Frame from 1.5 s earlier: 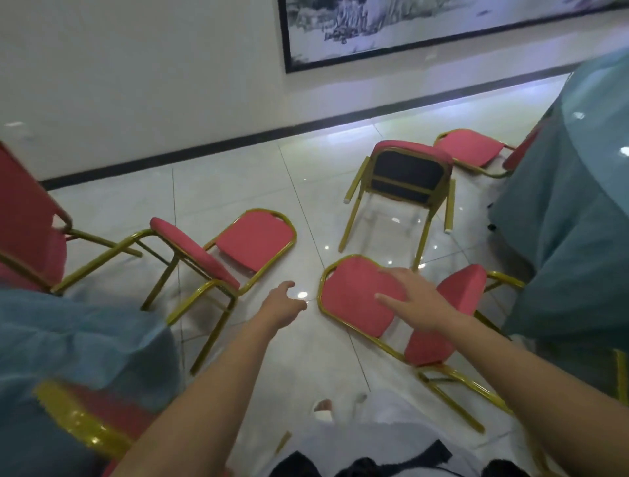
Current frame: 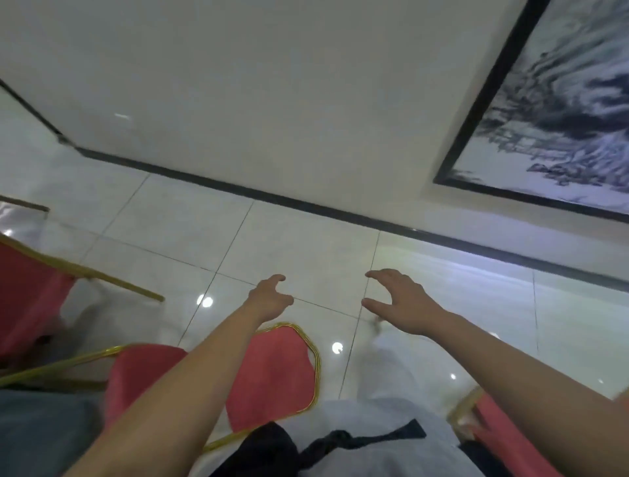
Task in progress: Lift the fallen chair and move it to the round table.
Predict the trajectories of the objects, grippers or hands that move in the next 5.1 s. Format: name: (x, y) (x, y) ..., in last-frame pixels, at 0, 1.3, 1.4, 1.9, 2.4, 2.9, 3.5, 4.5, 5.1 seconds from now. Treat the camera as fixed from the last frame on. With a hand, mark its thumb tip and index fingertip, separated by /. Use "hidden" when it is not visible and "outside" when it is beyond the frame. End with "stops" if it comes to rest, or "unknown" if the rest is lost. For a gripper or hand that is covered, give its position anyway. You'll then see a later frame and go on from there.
red chair with gold frame: (211, 384) (211, 384) (211, 384) (222, 387) (214, 396) (132, 412) (115, 397) stops
red chair with gold frame: (34, 295) (34, 295) (34, 295) (34, 295) (34, 295) (34, 295) (34, 295) outside (9, 304)
left hand: (291, 298)/(284, 276) (314, 418)/(299, 436) (309, 413)/(297, 434) (295, 406)/(294, 412) (297, 429)/(290, 444) (189, 467)/outside (21, 357)/outside outside outside
right hand: (364, 298)/(367, 272) (304, 329)/(281, 322) (298, 336)/(277, 326) (269, 340)/(274, 331) (284, 319)/(280, 317) (157, 294)/(155, 295) (54, 283)/(58, 276) outside outside

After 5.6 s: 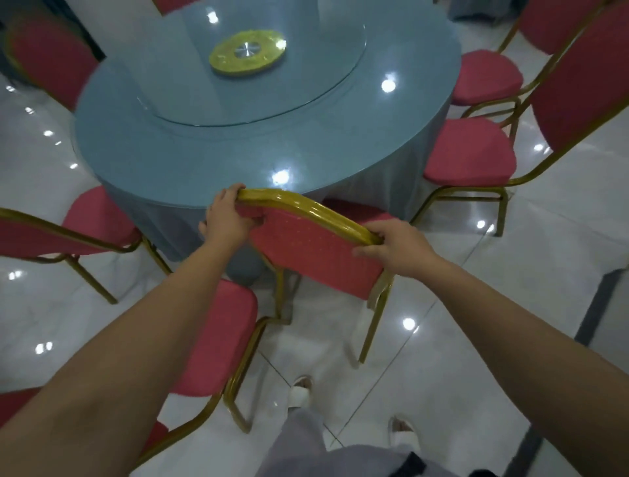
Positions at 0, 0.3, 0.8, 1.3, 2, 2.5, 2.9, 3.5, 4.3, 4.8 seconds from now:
red chair with gold frame: (197, 359) (197, 359) (197, 359) (197, 359) (197, 359) (197, 359) (199, 360) (204, 354) (238, 293) (235, 275)
red chair with gold frame: (319, 246) (335, 242) (398, 241) (396, 248) (401, 264) (375, 270) stops
left hand: (265, 217)/(245, 186) (299, 207)/(282, 184) (456, 281)/(445, 280) (437, 311)/(439, 309) (422, 369)/(402, 306) outside outside outside (46, 367)/(47, 326) (38, 339)/(39, 287)
right hand: (350, 249)/(360, 247) (416, 234)/(422, 228) (552, 237)/(549, 219) (558, 255)/(541, 247) (470, 343)/(440, 284) outside outside outside (67, 398)/(120, 352) (56, 341)/(96, 302)

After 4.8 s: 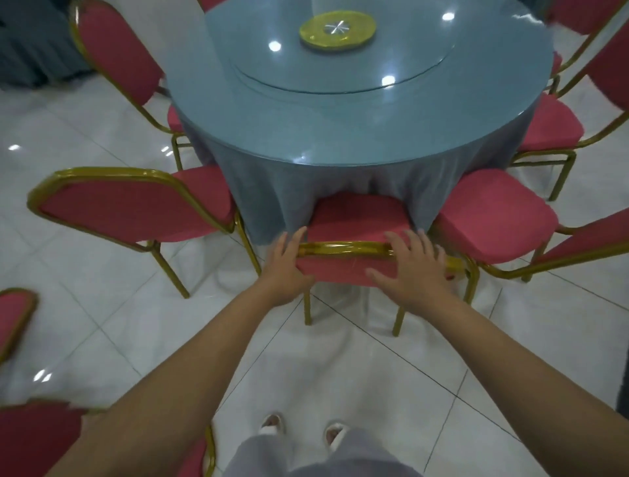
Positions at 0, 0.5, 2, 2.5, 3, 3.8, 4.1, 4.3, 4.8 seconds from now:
red chair with gold frame: (359, 244) (371, 254) stops
red chair with gold frame: (147, 207) (147, 207) (150, 201) (142, 244) (158, 237) (217, 204) stops
left hand: (317, 277)/(305, 228) (78, 284)/(51, 252) outside/(20, 185) outside outside/(10, 200) (74, 167)/(92, 156) (32, 145)/(51, 129) (17, 128)/(31, 115) outside/(8, 63)
right hand: (368, 267)/(386, 231) (149, 267)/(161, 236) (49, 196)/(61, 198) outside/(7, 248) outside (64, 173)/(98, 186) (22, 125)/(55, 117) (20, 114)/(48, 108) (9, 66)/(38, 67)

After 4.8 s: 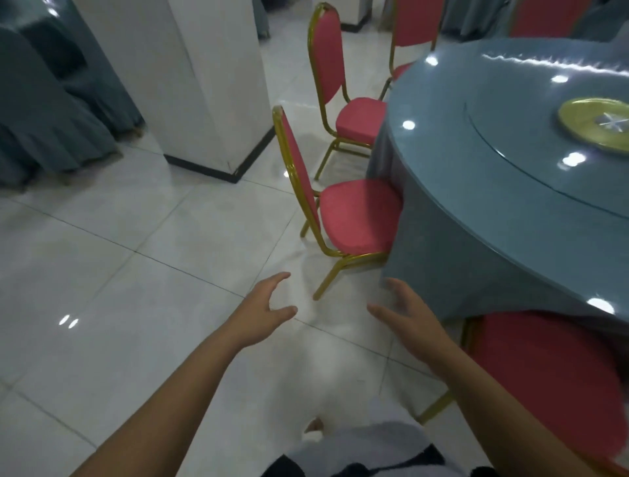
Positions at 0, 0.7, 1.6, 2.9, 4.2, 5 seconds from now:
red chair with gold frame: (342, 207) (342, 193) (317, 218) (375, 232) (360, 191) (360, 191)
red chair with gold frame: (344, 90) (344, 90) (344, 90) (344, 90) (344, 90) (345, 65)
left hand: (297, 305)/(290, 271) (260, 145)/(261, 120) (242, 156)/(244, 164) (317, 168)/(321, 172) (255, 58)/(260, 48) (296, 13)/outside
right hand: (369, 303)/(382, 279) (267, 145)/(291, 136) (236, 196)/(243, 198) (325, 192)/(333, 213) (268, 41)/(285, 41) (303, 17)/(319, 14)

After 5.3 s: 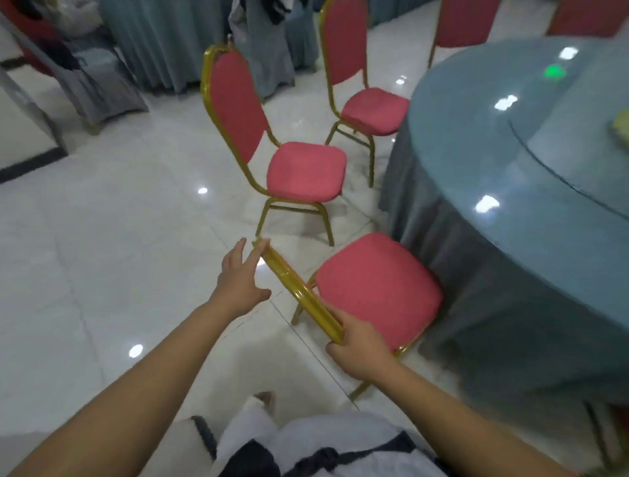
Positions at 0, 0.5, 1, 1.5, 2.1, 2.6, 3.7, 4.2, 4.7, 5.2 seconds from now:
red chair with gold frame: (359, 290) (371, 320) (424, 372) (476, 339) (482, 330) (423, 248) stops
red chair with gold frame: (283, 148) (283, 148) (283, 148) (283, 148) (283, 148) (283, 148) (283, 148) (282, 140) (291, 169) (330, 180)
left hand: (273, 292)/(265, 241) (291, 313)/(304, 310) (363, 365)/(368, 365) (444, 330)/(442, 319) (443, 318)/(465, 304) (298, 244)/(300, 211) (178, 74)/(181, 58) (218, 65)/(228, 42) (218, 94)/(229, 93) (274, 94)/(279, 91)
right hand: (332, 345)/(320, 299) (352, 409)/(348, 375) (390, 445)/(448, 458) (515, 406)/(543, 398) (520, 385)/(570, 382) (324, 252)/(342, 232) (188, 70)/(210, 65) (206, 80)/(218, 65) (210, 116)/(210, 103) (261, 112)/(265, 116)

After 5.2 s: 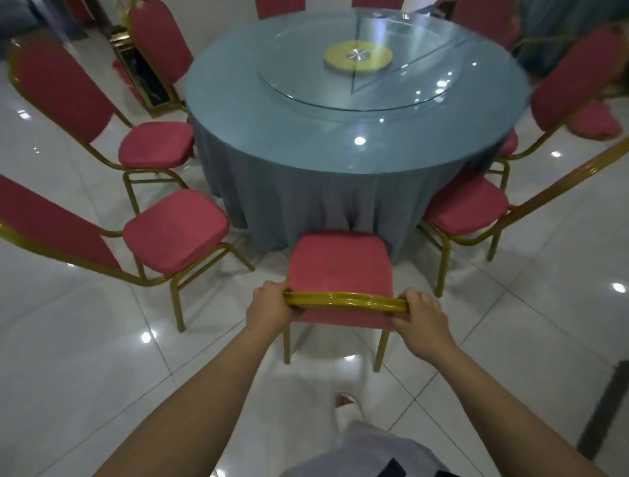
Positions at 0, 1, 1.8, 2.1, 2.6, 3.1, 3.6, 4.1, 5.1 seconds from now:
red chair with gold frame: (341, 282) (344, 242) (325, 241) stops
red chair with gold frame: (145, 234) (145, 234) (145, 234) (145, 234) (131, 220) (120, 220) (108, 207) (143, 169) (77, 111)
left hand: (303, 307)/(298, 298) (303, 240)/(293, 211) (10, 293)/outside outside outside outside (12, 184)/(5, 177) (87, 157)/(72, 141) (55, 117)/(74, 105)
right hand: (385, 316)/(397, 308) (368, 239)/(379, 229) (55, 269)/(74, 245) (9, 243)/(37, 221) outside outside/(7, 214) (30, 226)/(22, 223) (117, 190)/(114, 188) (55, 113)/(77, 112)

